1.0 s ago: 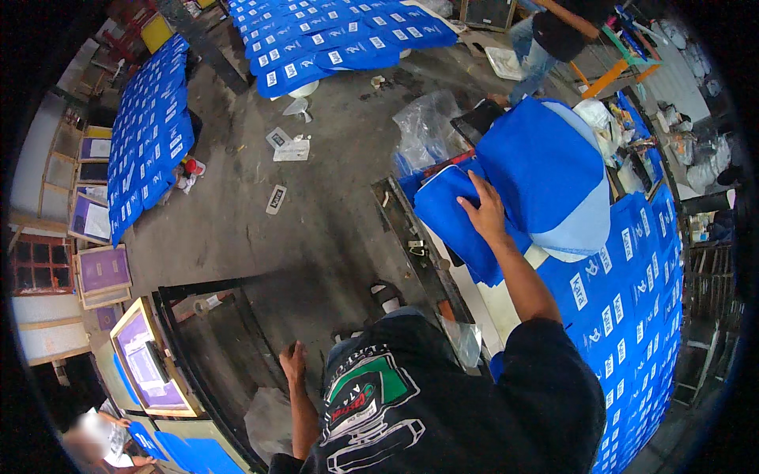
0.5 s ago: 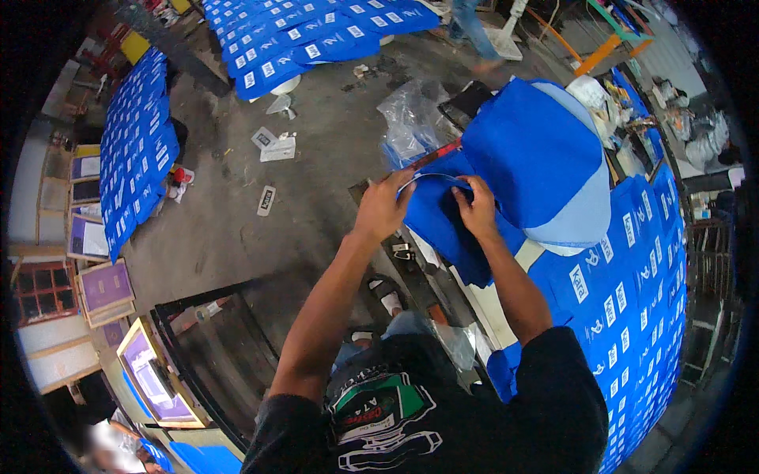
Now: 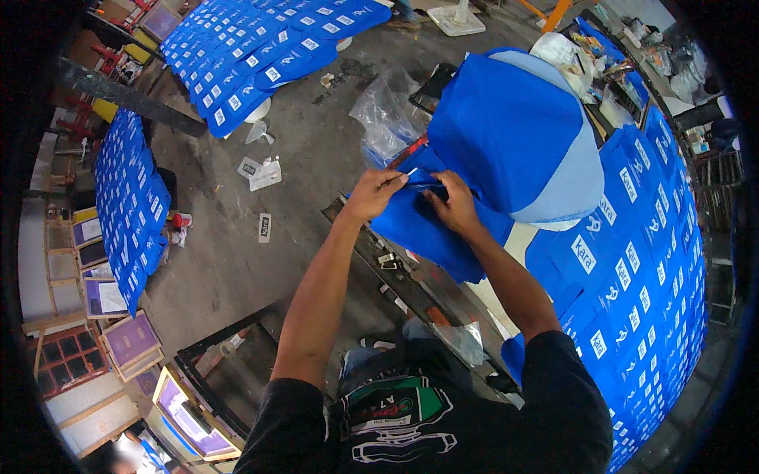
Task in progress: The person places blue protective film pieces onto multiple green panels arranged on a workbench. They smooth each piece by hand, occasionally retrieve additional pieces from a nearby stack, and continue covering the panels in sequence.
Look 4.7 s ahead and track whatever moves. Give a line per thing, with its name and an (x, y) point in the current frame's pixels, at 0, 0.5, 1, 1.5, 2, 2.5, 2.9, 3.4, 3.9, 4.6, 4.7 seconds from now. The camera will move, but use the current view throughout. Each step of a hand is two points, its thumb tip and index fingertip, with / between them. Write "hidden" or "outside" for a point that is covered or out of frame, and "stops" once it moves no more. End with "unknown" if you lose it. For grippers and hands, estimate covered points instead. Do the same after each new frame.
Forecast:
stack of blue rectangular sheets: (425, 225) (422, 227) (434, 208) (261, 422) outside outside outside outside outside outside outside
left hand: (406, 181)/(404, 180) (401, 174)/(397, 175) (375, 257)/(365, 222) (282, 424)/(277, 413) outside outside outside outside outside outside outside
right hand: (427, 192)/(432, 176) (433, 205)/(427, 188) (462, 217)/(465, 201) (256, 434)/(248, 430) outside outside outside outside outside outside outside

